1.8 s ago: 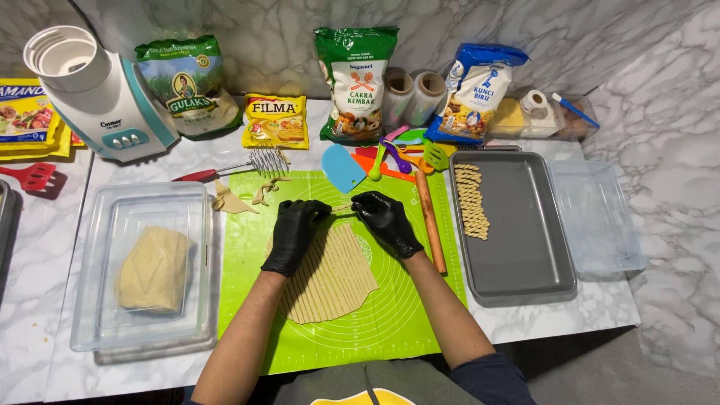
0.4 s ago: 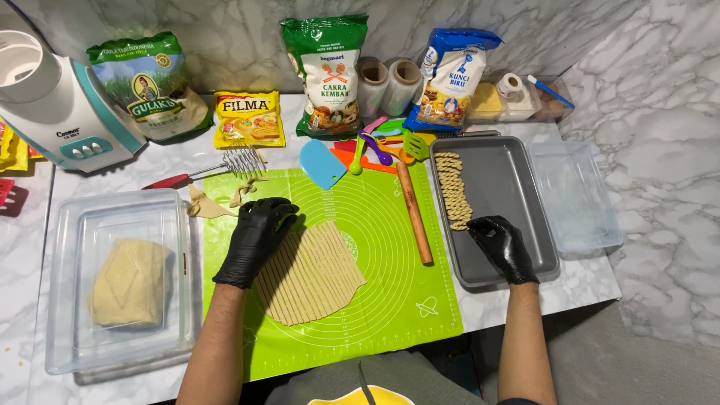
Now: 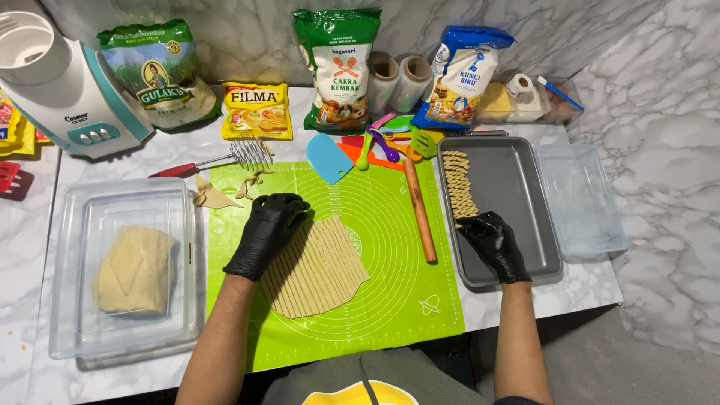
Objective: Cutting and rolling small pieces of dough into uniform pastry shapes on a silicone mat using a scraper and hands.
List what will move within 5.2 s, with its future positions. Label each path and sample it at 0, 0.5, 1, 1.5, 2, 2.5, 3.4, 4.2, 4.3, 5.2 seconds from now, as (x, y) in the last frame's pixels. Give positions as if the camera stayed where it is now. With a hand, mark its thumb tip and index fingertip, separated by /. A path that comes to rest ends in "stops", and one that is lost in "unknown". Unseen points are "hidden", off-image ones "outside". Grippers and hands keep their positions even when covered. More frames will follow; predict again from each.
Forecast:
thin dough strip: hidden hidden (355, 248) (353, 247) (349, 236) (339, 199) (325, 195) (320, 194) (320, 195) (329, 192)
left hand: (305, 216)/(305, 210) (331, 227)/(331, 221) (329, 227)/(332, 222) (337, 218)/(333, 216) (336, 210)/(359, 218) (310, 206)/(309, 205) (325, 216)/(309, 191) (324, 220)/(319, 192) (321, 217)/(317, 189) (310, 217)/(302, 189)
right hand: (455, 230)/(458, 220) (353, 229)/(348, 221) (338, 219)/(343, 216) (339, 218)/(337, 210) (357, 203)/(349, 195) (370, 191)/(365, 184) (340, 216)/(339, 186) (318, 225)/(317, 195) (319, 222)/(319, 192) (349, 212)/(353, 183)

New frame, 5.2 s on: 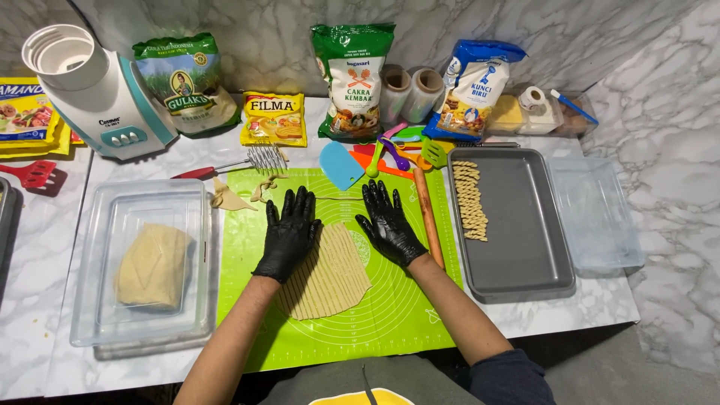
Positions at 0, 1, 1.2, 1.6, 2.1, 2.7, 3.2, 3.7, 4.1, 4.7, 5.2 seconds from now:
left hand: (319, 223)/(313, 196) (311, 226)/(317, 207) (326, 225)/(322, 201) (318, 206)/(323, 191) (306, 220)/(313, 207) (338, 245)/(317, 218) (312, 209)/(309, 185) (315, 205)/(311, 200) (327, 196)/(323, 189) (343, 196)/(346, 187) (330, 198)/(329, 192)
right hand: (357, 219)/(363, 191) (366, 206)/(362, 188) (359, 223)/(361, 196) (367, 230)/(365, 220) (368, 205)/(367, 198) (363, 219)/(362, 192) (366, 232)/(361, 214) (377, 210)/(376, 206) (374, 200)/(371, 193) (345, 196)/(350, 187) (350, 199)/(348, 187)

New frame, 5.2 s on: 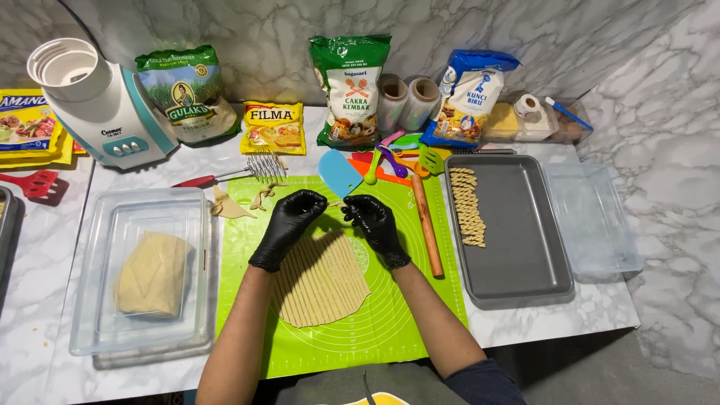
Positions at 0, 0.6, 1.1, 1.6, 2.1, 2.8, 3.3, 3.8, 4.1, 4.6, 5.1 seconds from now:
blue dough scraper: (340, 173) (340, 173) (340, 173) (340, 173) (334, 171) (327, 174) (338, 174) (335, 194) (327, 195) (350, 159) (346, 175)
left hand: (329, 204)/(328, 198) (331, 211)/(335, 200) (332, 215)/(332, 206) (324, 215)/(326, 212) (324, 217)/(324, 215) (321, 218)/(319, 217) (322, 217)/(320, 217) (325, 216)/(321, 214) (325, 214)/(323, 216) (297, 202)/(296, 199) (332, 210)/(337, 205)
right hand: (349, 205)/(347, 194) (358, 205)/(355, 197) (360, 202)/(360, 193) (352, 201)/(355, 199) (330, 185)/(349, 159) (322, 184)/(337, 168) (334, 189)/(351, 159) (329, 197)/(349, 180) (326, 203)/(337, 180) (345, 161)/(368, 144) (357, 199)/(362, 178)

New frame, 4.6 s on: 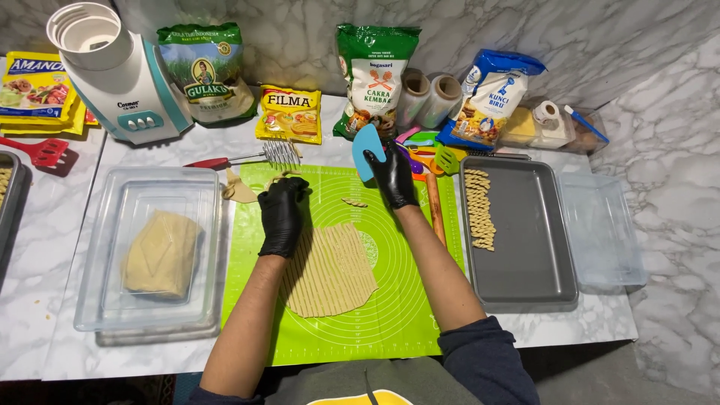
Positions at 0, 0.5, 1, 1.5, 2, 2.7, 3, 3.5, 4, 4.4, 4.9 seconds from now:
blue dough scraper: (368, 151) (364, 166) stops
thin dough strip: (354, 202) (356, 204) (356, 201) (365, 210) (457, 232) (485, 256) (485, 248) stops
thin dough strip: hidden hidden hidden hidden hidden hidden hidden (364, 254) (367, 258) (370, 222) (351, 208)
left hand: (308, 190)/(307, 187) (343, 201)/(348, 197) (342, 206)/(342, 202) (351, 212)/(355, 208) (374, 230)/(385, 219) (338, 203)/(346, 195) (340, 203)/(347, 195) (341, 215)/(345, 211) (359, 225)/(355, 222) (355, 197)/(358, 189) (319, 197)/(324, 192)
right hand: (360, 152)/(384, 137) (370, 192)/(376, 171) (367, 204)/(368, 196) (372, 211)/(375, 205) (446, 237)/(447, 230) (485, 259)/(491, 249) (478, 250)/(486, 242) (488, 249)/(497, 238) (376, 254)/(375, 238) (371, 245)/(370, 236) (378, 215)/(379, 207)

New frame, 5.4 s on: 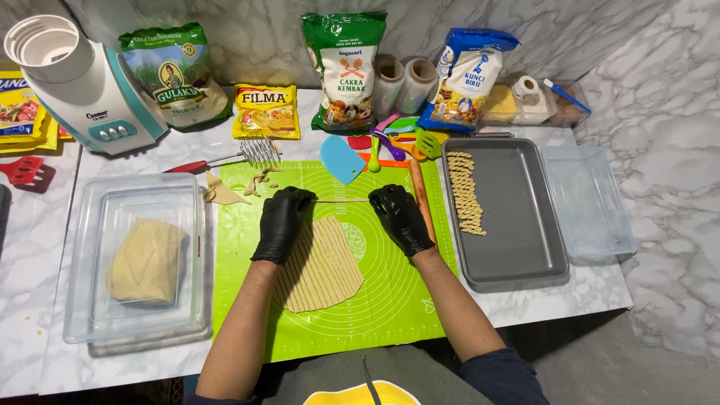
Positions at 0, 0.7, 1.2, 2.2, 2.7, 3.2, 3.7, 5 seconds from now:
left hand: (312, 200)/(313, 197) (338, 212)/(329, 186) (341, 217)/(340, 190) (327, 212)/(321, 186) (311, 189)/(315, 186) (309, 220)/(317, 206) (324, 204)/(322, 180) (315, 201)/(316, 182)
right hand: (371, 200)/(374, 200) (347, 214)/(351, 185) (343, 222)/(341, 195) (345, 219)/(352, 188) (358, 215)/(359, 206) (365, 204)/(359, 184) (355, 241)/(354, 212) (371, 216)/(369, 207)

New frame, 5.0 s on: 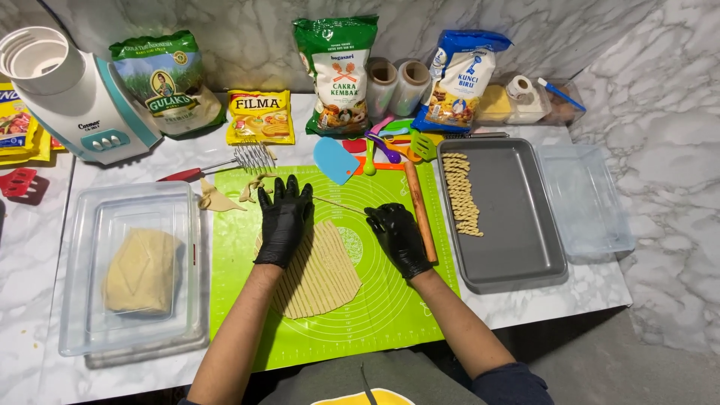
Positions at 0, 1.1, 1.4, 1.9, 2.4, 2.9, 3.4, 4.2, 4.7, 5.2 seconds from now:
blue dough scraper: (335, 161) (335, 161) (335, 161) (335, 161) (335, 161) (335, 161) (335, 161) (329, 157) (327, 188) (316, 173)
thin dough strip: (339, 205) (339, 202) (341, 204) (333, 194) (339, 202) (341, 199) (337, 202) (335, 205) (324, 209) hidden
left hand: (310, 205)/(311, 186) (341, 197)/(342, 186) (342, 197)/(345, 188) (319, 188)/(322, 187) (324, 208)/(327, 200) (326, 205)/(331, 197) (321, 207)/(320, 204) (317, 212)/(314, 210) (318, 209)/(316, 210) (307, 204)/(302, 203)
right hand: (366, 220)/(364, 211) (344, 200)/(344, 191) (342, 195)/(346, 185) (345, 199)/(346, 183) (351, 199)/(350, 190) (354, 198)/(353, 192) (349, 198)/(350, 195) (322, 173)/(348, 151) (327, 195)/(347, 178) (325, 183)/(331, 161)

